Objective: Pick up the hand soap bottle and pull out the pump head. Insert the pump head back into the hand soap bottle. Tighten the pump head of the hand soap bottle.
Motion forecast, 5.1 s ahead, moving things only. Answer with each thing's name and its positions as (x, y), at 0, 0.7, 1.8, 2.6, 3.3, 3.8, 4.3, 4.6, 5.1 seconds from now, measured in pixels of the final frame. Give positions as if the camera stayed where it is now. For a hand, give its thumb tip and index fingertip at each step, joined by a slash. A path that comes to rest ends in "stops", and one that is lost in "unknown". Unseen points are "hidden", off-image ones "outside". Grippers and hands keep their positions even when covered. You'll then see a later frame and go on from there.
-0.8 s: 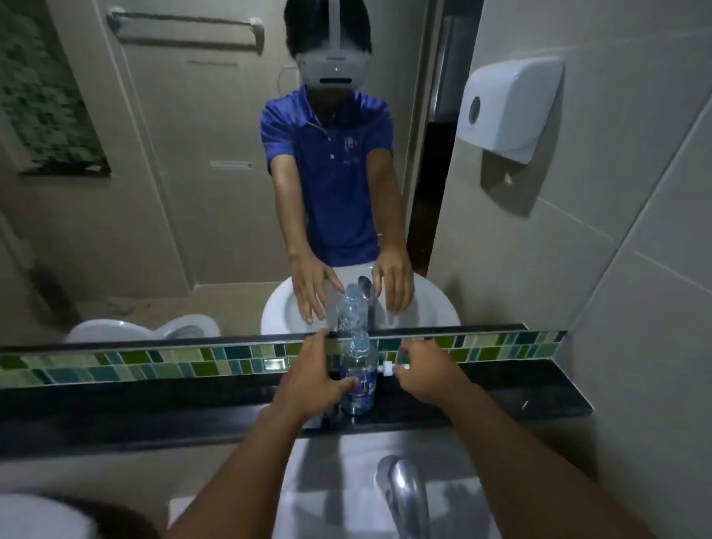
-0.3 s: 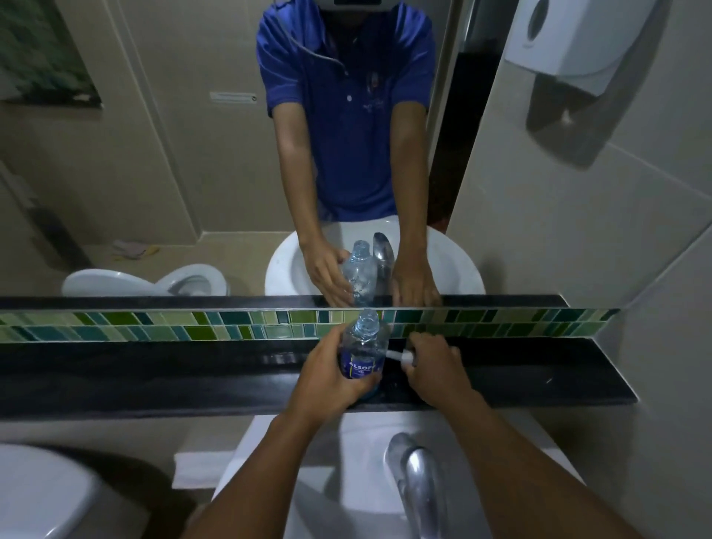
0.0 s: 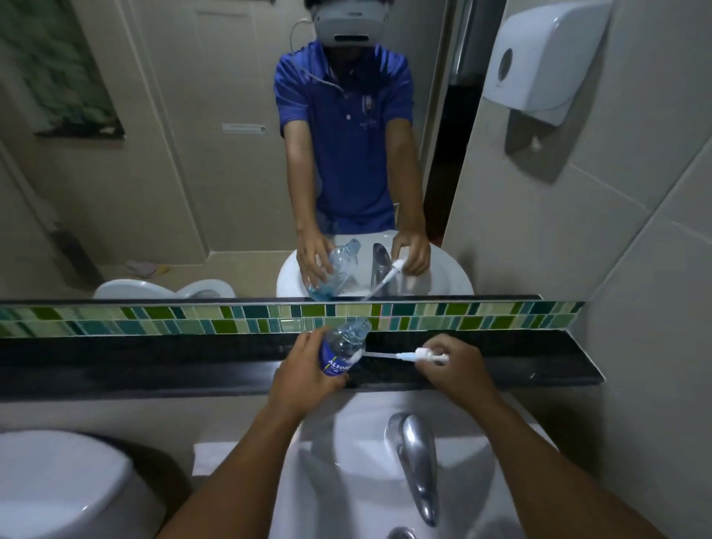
clear soap bottle with blue label: (339, 350) (334, 386) (390, 445) (407, 441) (410, 447) (411, 436) (413, 435) (417, 432) (414, 429)
white pump head with tube: (423, 356) (492, 361) (427, 375) (434, 363) (432, 358) (434, 346) stops
left hand: (348, 379)/(332, 331) (333, 417)/(321, 359) (402, 468)/(401, 401) (423, 463)/(414, 389) (426, 468)/(419, 398) (429, 457)/(419, 383) (429, 453)/(422, 391) (434, 453)/(421, 384) (427, 451)/(420, 388)
right hand: (420, 365)/(425, 360) (482, 368)/(491, 363) (412, 402)/(414, 364) (425, 369)/(422, 335) (427, 375)/(420, 344) (418, 367)/(410, 340) (404, 357)/(418, 354) (421, 360)/(409, 341) (407, 365)/(404, 338)

